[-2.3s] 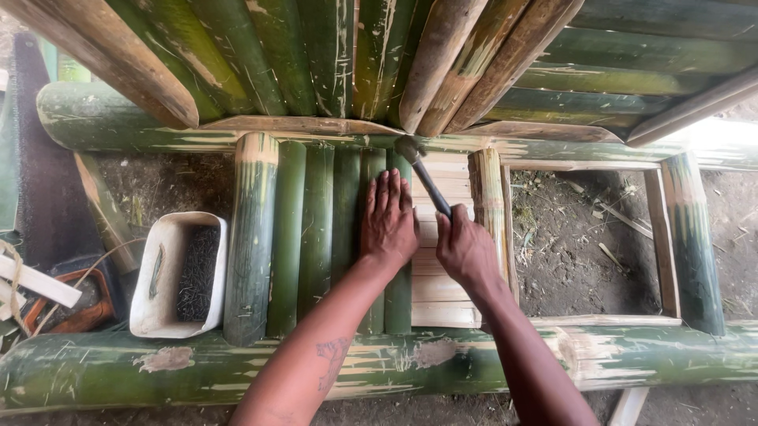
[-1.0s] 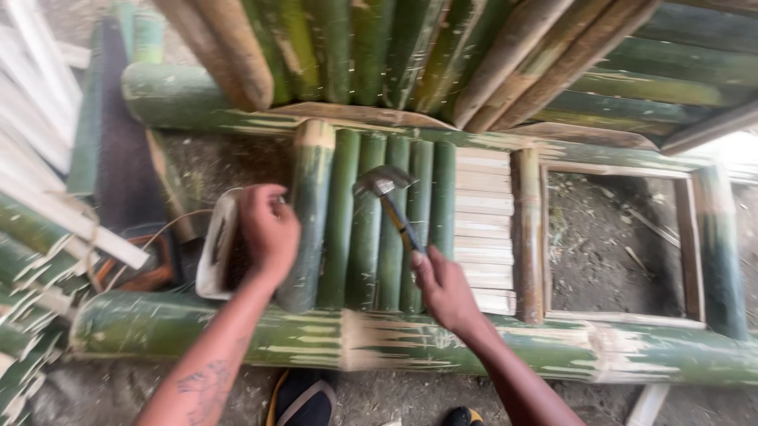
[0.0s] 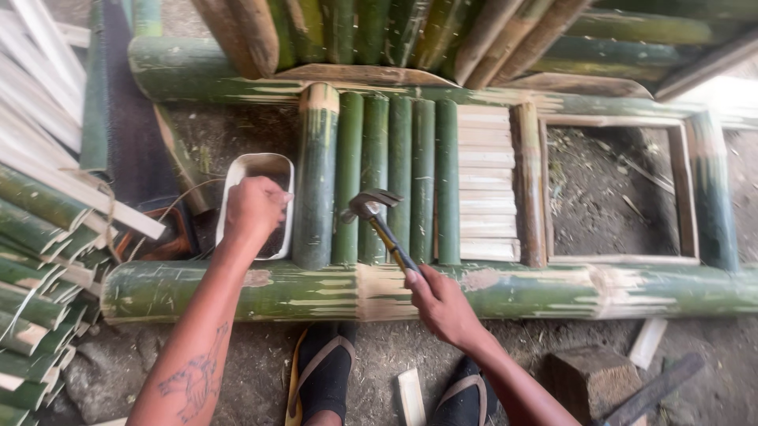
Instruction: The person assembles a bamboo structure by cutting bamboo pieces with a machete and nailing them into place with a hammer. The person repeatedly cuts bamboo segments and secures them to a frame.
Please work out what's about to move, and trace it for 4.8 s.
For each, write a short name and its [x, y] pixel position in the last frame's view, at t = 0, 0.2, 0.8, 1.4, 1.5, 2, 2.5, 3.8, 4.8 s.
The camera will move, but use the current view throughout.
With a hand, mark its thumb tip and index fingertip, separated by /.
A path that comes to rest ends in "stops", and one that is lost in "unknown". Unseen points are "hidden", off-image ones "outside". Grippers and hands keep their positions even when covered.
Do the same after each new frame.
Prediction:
claw hammer with yellow and black handle: [388, 240] [452, 266] [500, 306] [500, 299] [518, 296] [513, 287] [504, 284] [527, 268] [498, 286]
left hand: [292, 197]/[285, 203] [358, 220]/[361, 213] [451, 262]/[453, 265] [452, 264]/[445, 268] [452, 262]/[445, 269] [456, 266]/[449, 262] [451, 264]/[442, 266] [446, 241]/[457, 216] [447, 240]/[458, 215]
right hand: [411, 272]/[414, 293] [467, 303]/[466, 321] [513, 345]/[506, 365] [517, 339]/[516, 353] [527, 342]/[520, 354] [521, 336]/[523, 305] [522, 330]/[521, 285] [545, 329]/[547, 285] [522, 332]/[516, 294]

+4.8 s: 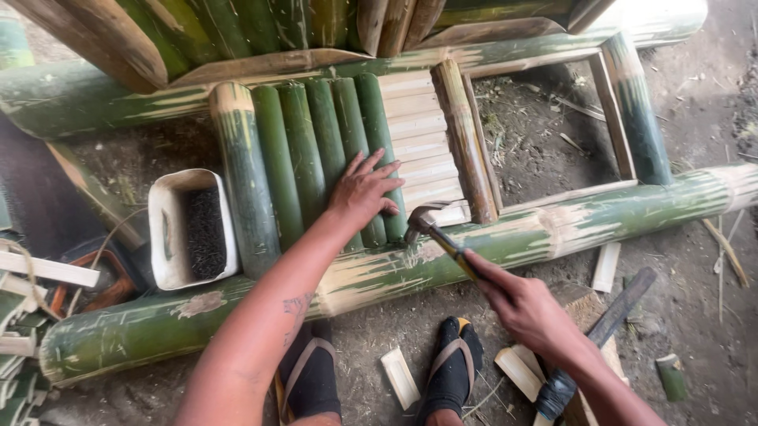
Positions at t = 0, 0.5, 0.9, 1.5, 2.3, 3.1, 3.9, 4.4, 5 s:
claw hammer with yellow and black handle: [449, 247] [467, 234] [437, 255] [447, 265] [414, 250] [369, 247] [439, 260] [463, 265] [470, 251]
left hand: [398, 213]/[404, 186] [398, 213]/[403, 186] [399, 212]/[404, 186] [398, 215]/[404, 186] [292, 202]/[298, 185] [218, 225]/[214, 230] [369, 223]/[374, 216] [412, 236]/[411, 238] [412, 237]/[408, 242]
right hand: [479, 286]/[468, 251] [480, 279]/[472, 237] [468, 289]/[451, 247] [464, 308]/[460, 274] [435, 289]/[431, 255] [391, 285]/[388, 246] [458, 303]/[456, 265] [479, 310]/[481, 273] [483, 295]/[484, 254]

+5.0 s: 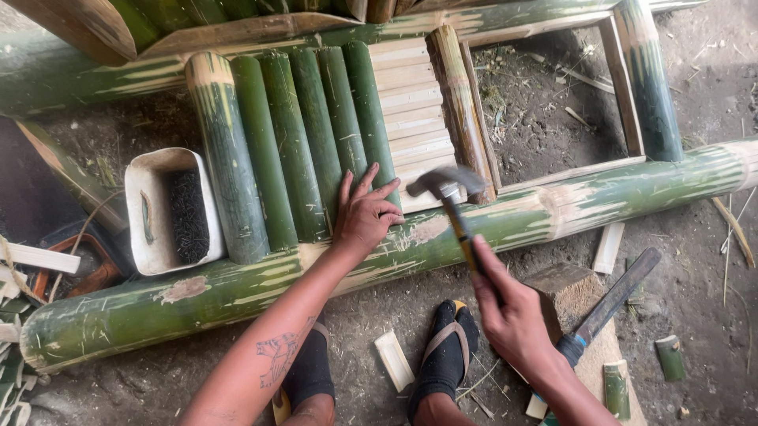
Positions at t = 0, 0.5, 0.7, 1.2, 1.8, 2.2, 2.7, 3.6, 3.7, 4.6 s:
claw hammer with yellow and black handle: [461, 232] [448, 226] [461, 218] [487, 215] [437, 243] [440, 249] [339, 178] [252, 157] stops
green bamboo slat: hidden hidden hidden hidden hidden hidden hidden outside outside [321, 248]
left hand: [403, 217]/[399, 223] [401, 219]/[388, 223] [388, 219]/[386, 208] [370, 212]/[381, 184] [372, 213]/[383, 184] [360, 212]/[377, 190] [218, 187]/[220, 170] outside outside [232, 279]/[226, 273]
right hand: [475, 278]/[477, 235] [472, 269]/[465, 226] [482, 269]/[481, 229] [486, 281]/[498, 237] [450, 286]/[453, 255] [451, 289]/[453, 262] [362, 229]/[358, 192] [46, 315]/[46, 307] [52, 317]/[54, 310] [425, 226]/[431, 206]

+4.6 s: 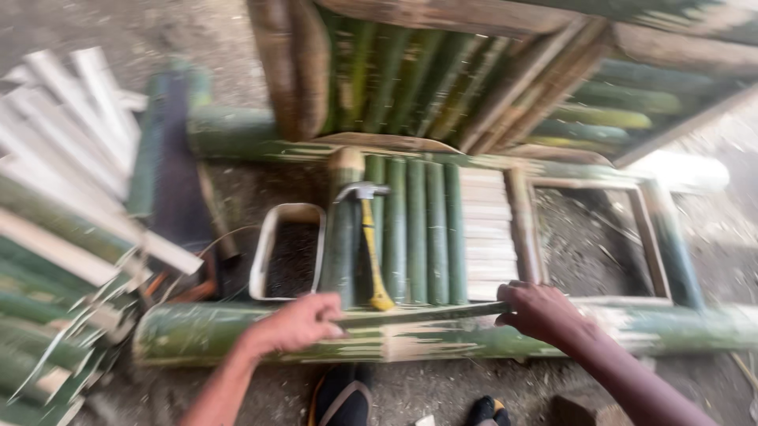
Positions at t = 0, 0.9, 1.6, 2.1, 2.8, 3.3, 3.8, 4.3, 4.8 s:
green bamboo slat: [415, 315] [483, 252] [479, 251] [477, 244] [482, 247] [513, 332] outside outside outside
left hand: [335, 323]/[330, 316] [486, 234]/[473, 196] [488, 262]/[491, 248] [473, 288]/[490, 274] [476, 300]/[494, 272] [560, 409]/[532, 364] outside outside outside
right hand: [496, 319]/[501, 303] [490, 337]/[507, 305] [486, 339]/[496, 308] [482, 338]/[495, 311] [491, 345]/[500, 315] outside outside outside outside

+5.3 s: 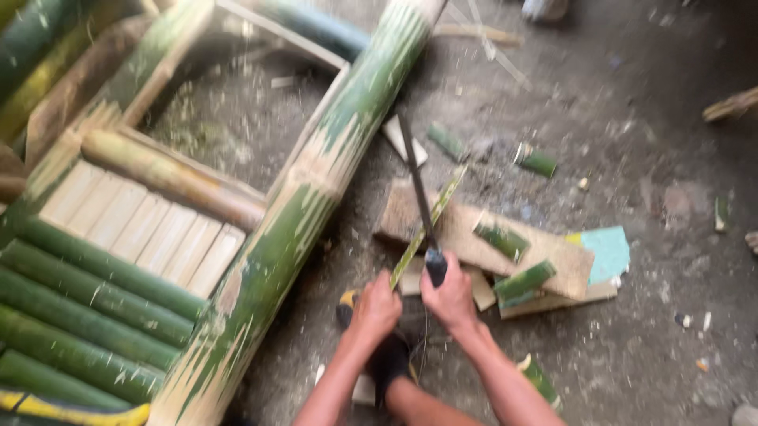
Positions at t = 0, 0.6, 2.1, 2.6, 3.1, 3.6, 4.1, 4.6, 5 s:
claw hammer with yellow and black handle: [47, 405] [47, 405] [47, 405] [47, 405] [47, 405] [47, 405] [25, 382] [101, 367] [131, 269]
green bamboo slat: [417, 243] [412, 247] [155, 211] [147, 227] [153, 229] [135, 225] stops
machete with dark wrapped handle: [420, 199] [416, 199] [317, 220] stops
left hand: [394, 286]/[389, 279] [390, 294]/[386, 282] [161, 285]/[133, 242] [145, 257]/[126, 236] [103, 277]/[79, 254] [16, 386]/outside outside outside outside
right hand: [422, 266]/[433, 254] [422, 271]/[435, 251] [200, 257]/[171, 220] [167, 257]/[125, 223] [150, 256]/[131, 231] [114, 302]/[90, 265] [86, 396]/[77, 361] [173, 379]/[145, 365] [185, 297]/[167, 283]

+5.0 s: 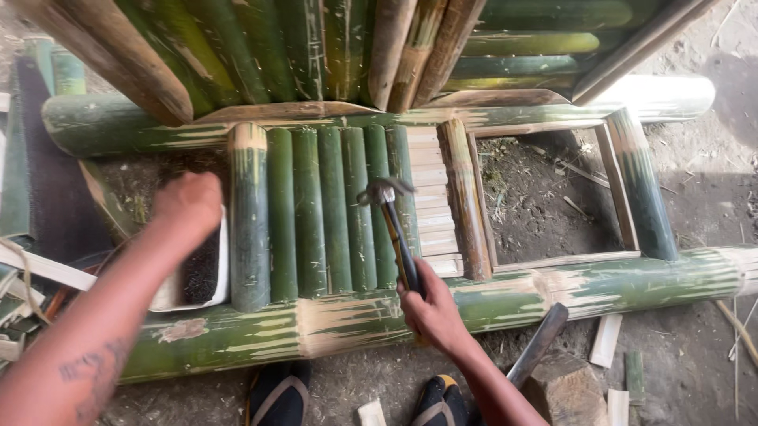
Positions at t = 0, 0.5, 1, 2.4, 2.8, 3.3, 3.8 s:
claw hammer with yellow and black handle: [399, 243] [392, 213] [459, 169] [453, 167] [438, 145] [450, 141] [428, 140]
left hand: [204, 203]/[204, 208] [267, 201]/[271, 205] [395, 122]/[393, 119] [417, 172]/[399, 147] stops
right hand: [405, 297]/[397, 268] [403, 253]/[394, 235] [460, 200]/[455, 207] [458, 197]/[461, 203] [447, 174]/[457, 181] [448, 162]/[451, 171] [437, 167]/[445, 183]

